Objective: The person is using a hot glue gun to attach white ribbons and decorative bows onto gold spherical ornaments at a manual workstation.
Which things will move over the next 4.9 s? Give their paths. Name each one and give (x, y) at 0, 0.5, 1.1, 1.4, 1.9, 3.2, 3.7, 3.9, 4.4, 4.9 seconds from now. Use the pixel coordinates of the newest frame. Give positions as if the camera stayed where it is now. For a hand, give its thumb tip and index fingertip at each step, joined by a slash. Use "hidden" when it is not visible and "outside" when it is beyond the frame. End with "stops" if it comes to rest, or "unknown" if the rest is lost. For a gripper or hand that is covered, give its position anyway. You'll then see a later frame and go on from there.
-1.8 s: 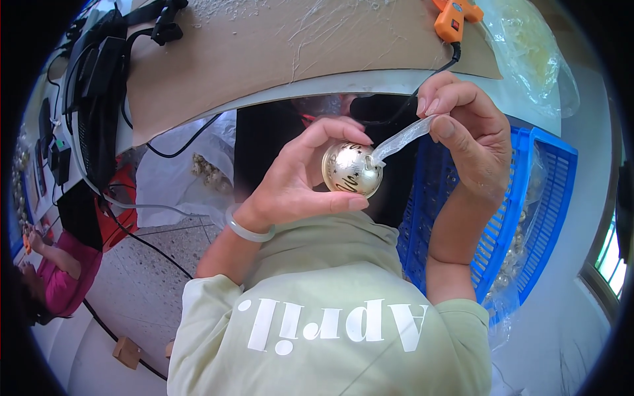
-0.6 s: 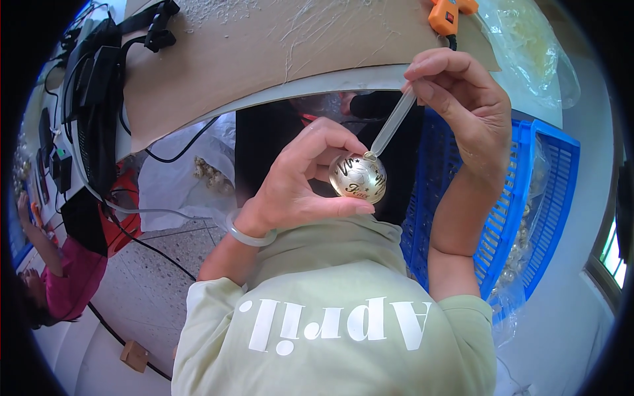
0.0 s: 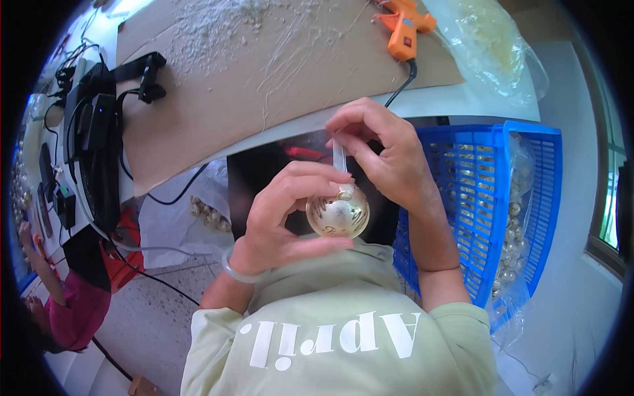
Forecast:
gold ball ornament with ribbon loop: (338, 211) (305, 174) (285, 168) (279, 169) hidden (294, 180) (306, 186) (307, 187) (304, 171) (298, 175)
orange hot glue gun: (405, 24) (406, 8) (402, 126) (390, 143) (388, 140) (410, 11) (406, 18) stops
sheer white ribbon bow: hidden hidden hidden hidden hidden hidden hidden hidden (411, 149) (311, 210)
left hand: (347, 244)/(339, 191) (326, 197)/(297, 150) (311, 190)/(277, 145) (308, 187)/(269, 143) unknown
right hand: (343, 130)/(337, 122) (402, 30)/(420, 31) (417, 186)/(405, 131) (402, 194)/(397, 138) (396, 189)/(394, 139) (424, 27)/(406, 24) (484, 56)/(486, 45) (478, 53)/(482, 41) (422, 159)/(423, 151) (335, 197)/(326, 193)

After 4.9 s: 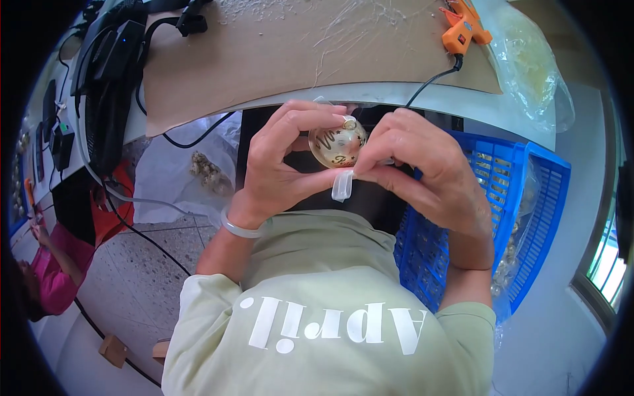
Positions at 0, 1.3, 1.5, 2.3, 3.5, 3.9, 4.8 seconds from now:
gold ball ornament with ribbon loop: (337, 143) (343, 148) (347, 150) (344, 150) (343, 154) (343, 158) (340, 159)
sheer white ribbon bow: (347, 180) (354, 124) (358, 125) (355, 128) (359, 133) (360, 137) (354, 138)
left hand: (355, 171)/(343, 119) (360, 181)/(343, 124) (362, 181)/(346, 123) (360, 181)/(345, 123) (362, 181)/(348, 126) (357, 183)/(346, 132) (356, 184)/(343, 133)
right hand: (373, 173)/(369, 166) (397, 154)/(381, 139) (390, 148)/(369, 132) (392, 142)/(391, 129) (390, 161)/(370, 148) (386, 160)/(368, 145) (395, 165)/(393, 142)

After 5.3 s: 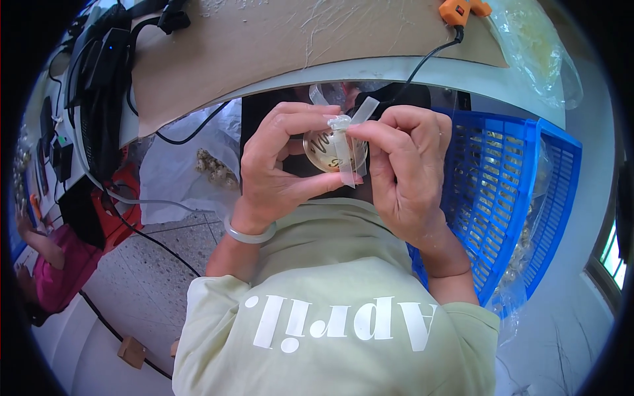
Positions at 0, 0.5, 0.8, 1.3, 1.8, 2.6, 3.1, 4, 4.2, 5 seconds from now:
gold ball ornament with ribbon loop: (334, 147) (228, 141) (183, 163) (226, 175) hidden hidden hidden hidden hidden hidden
gold ball ornament with ribbon loop: hidden hidden hidden hidden (554, 197) (364, 108) (369, 117) (375, 142) (375, 141) (380, 163)
sheer white ribbon bow: (341, 125) (238, 139) hidden hidden hidden hidden hidden hidden hidden hidden
left hand: (354, 175)/(333, 118) (234, 153)/(199, 130) (189, 162)/(166, 155) (226, 183)/(220, 163) (341, 177)/(357, 152) (385, 137)/(362, 69) (388, 152)/(372, 85) (384, 168)/(382, 112) (384, 167)/(379, 112) (391, 195)/(387, 138)
right hand: (376, 140)/(361, 127) (546, 184)/(556, 177) (500, 204)/(502, 199) (498, 201)/(505, 195) (569, 198)/(554, 182) (389, 123)/(415, 96) (477, 123)/(463, 118) (467, 67)/(451, 64) (467, 70)/(452, 65) (420, 56)/(414, 61)

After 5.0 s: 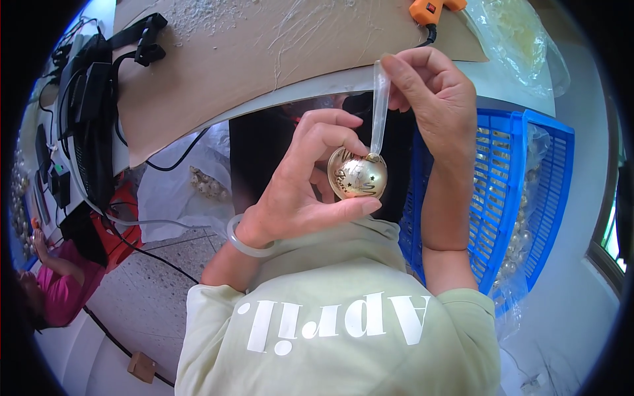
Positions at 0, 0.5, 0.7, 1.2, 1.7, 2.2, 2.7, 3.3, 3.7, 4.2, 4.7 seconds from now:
gold ball ornament with ribbon loop: (358, 174) (349, 172) (329, 161) (316, 142) (307, 127) (305, 131) (304, 129) (303, 128) (308, 139) (312, 138) (313, 141)
orange hot glue gun: (432, 7) (432, 7) (432, 7) outside (449, 109) (423, 117) (429, 118) (442, 121) outside outside outside
left hand: (371, 204)/(362, 149) (367, 205)/(352, 146) (353, 190)/(329, 131) (344, 164)/(311, 111) (335, 147)/(298, 95) (337, 149)/(295, 97) unknown
right hand: (391, 62)/(386, 66) (368, 92)/(382, 95) (424, 34)/(439, 46) (457, 4)/(457, 6) (450, 161)/(443, 116) (421, 163)/(420, 124) (423, 163)/(426, 125) (441, 156)/(448, 123) (453, 3)/(432, 5) (507, 49)/(502, 39) (503, 40)/(501, 36)

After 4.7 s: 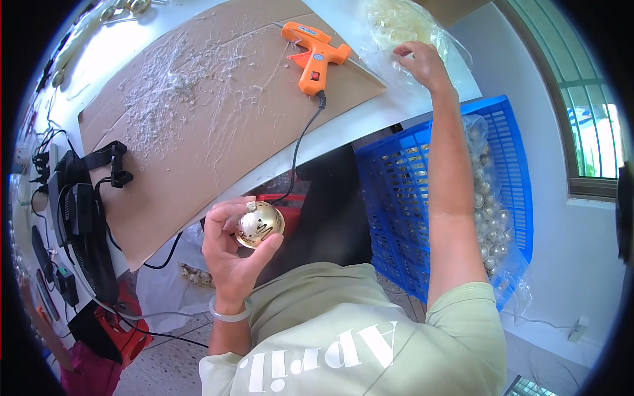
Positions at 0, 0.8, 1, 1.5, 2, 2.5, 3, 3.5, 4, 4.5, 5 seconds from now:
gold ball ornament with ribbon loop: (259, 225) (264, 221) (265, 220) (265, 225) (267, 227) (266, 226) (264, 225) (267, 228) (268, 230) (257, 237) (184, 280)
sheer white ribbon bow: hidden (342, 135) (293, 202) (268, 207) (270, 207) (267, 207) (266, 205) (270, 207) (273, 209) (274, 228) hidden
left hand: (279, 236)/(245, 208) (287, 230)/(252, 200) (292, 229)/(255, 197) (291, 233)/(253, 206) (292, 236)/(254, 208) (294, 235)/(254, 206) (290, 234)/(253, 206) (295, 235)/(256, 209) (287, 236)/(258, 211) (272, 246)/(240, 225) (197, 277)/(174, 275)
right hand: (404, 55)/(403, 52) (352, 130)/(349, 117) (301, 199)/(299, 188) (279, 218)/(282, 205) (280, 212)/(286, 201) (298, 216)/(274, 216) (296, 218)/(275, 215) (304, 218)/(279, 214) (309, 225)/(281, 217) (357, 208)/(346, 191) (391, 128)/(386, 129)

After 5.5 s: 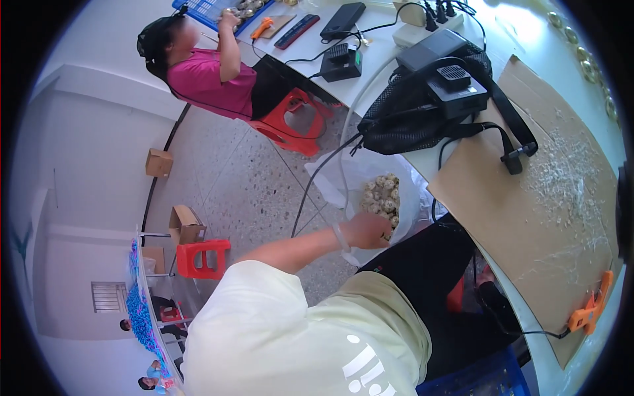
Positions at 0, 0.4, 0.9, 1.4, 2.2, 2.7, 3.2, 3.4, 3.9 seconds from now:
gold ball ornament with ribbon loop: hidden hidden hidden (504, 366) (487, 303) (483, 309) (481, 324) (476, 327) (471, 333)
left hand: (386, 244)/(385, 231) (422, 279)/(424, 268) (429, 307)/(438, 297) (478, 347)/(511, 319) (479, 291)/(507, 277) (482, 299)/(505, 283) (478, 318)/(503, 305) (461, 342)/(496, 317) (460, 346)/(489, 332)
right hand: (540, 299)/(542, 293) (553, 303)/(560, 298) (563, 351)/(572, 354) (487, 359)/(537, 360) (489, 343)/(519, 336) (485, 344)/(495, 341) (493, 365)/(501, 359) (486, 361)/(501, 359) (480, 369)/(495, 364)

